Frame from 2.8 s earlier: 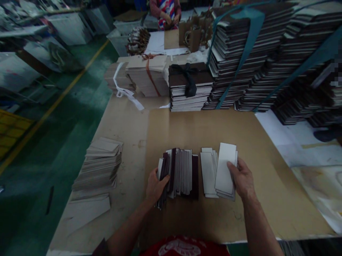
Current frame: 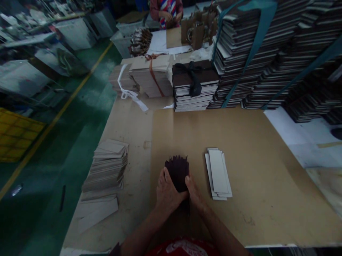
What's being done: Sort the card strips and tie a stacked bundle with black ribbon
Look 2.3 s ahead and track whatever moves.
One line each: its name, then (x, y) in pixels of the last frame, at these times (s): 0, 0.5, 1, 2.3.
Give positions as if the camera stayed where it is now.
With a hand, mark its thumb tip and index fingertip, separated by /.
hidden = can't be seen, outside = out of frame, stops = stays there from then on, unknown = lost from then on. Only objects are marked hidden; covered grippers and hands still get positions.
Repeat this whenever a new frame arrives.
stack of maroon card strips: (177, 176) (178, 173) (178, 174) (187, 173)
small stack of white card strips: (218, 173) (217, 172) (207, 172) hidden
left hand: (186, 188)/(165, 168) (186, 188)/(166, 167) (186, 188)/(166, 167) (188, 185)/(173, 166)
right hand: (186, 177)/(184, 170) (219, 175)/(231, 171) (205, 174)/(216, 171) unknown

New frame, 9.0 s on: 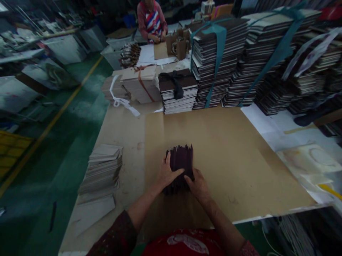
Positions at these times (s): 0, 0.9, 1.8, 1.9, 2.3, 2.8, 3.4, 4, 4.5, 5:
right hand: (187, 175)/(189, 167) (193, 171)/(191, 170) (193, 170)/(193, 169) (193, 170)/(193, 169) (193, 170)/(193, 168) (193, 170)/(192, 168) (194, 170)/(193, 168) (194, 170)/(193, 168) (198, 172)/(198, 160) (191, 168)/(191, 167)

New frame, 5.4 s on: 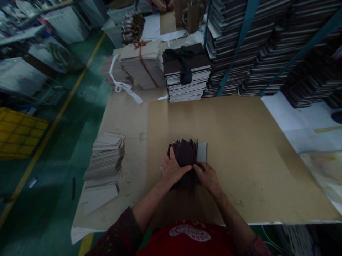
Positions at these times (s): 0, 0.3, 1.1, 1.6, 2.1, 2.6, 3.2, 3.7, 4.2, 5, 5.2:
right hand: (195, 165)/(195, 163) (195, 165)/(195, 163) (201, 168)/(201, 157) (193, 164)/(193, 164) (193, 164)/(194, 164) (196, 165)/(197, 159) (194, 165)/(193, 163) (193, 164)/(194, 162) (196, 165)/(193, 161) (193, 165)/(194, 160) (196, 166)/(196, 156)

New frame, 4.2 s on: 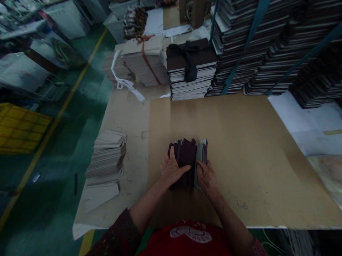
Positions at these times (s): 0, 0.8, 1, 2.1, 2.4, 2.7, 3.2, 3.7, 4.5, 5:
right hand: (199, 166)/(196, 161) (196, 165)/(197, 160) (199, 166)/(199, 157) (192, 164)/(195, 161) (192, 164)/(195, 162) (193, 164)/(195, 162) (197, 166)/(199, 156) (193, 165)/(194, 161) (191, 164)/(195, 160) (196, 166)/(195, 155)

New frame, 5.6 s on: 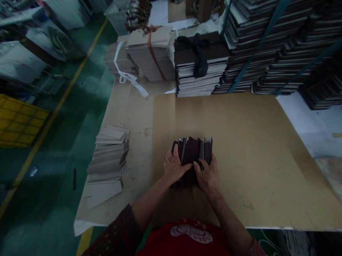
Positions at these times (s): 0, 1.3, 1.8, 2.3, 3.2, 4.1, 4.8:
right hand: (196, 163)/(199, 160) (198, 164)/(202, 154) (198, 164)/(198, 161) (195, 162)/(198, 162) (196, 162)/(198, 158) (197, 162)/(199, 163) (203, 163)/(201, 161)

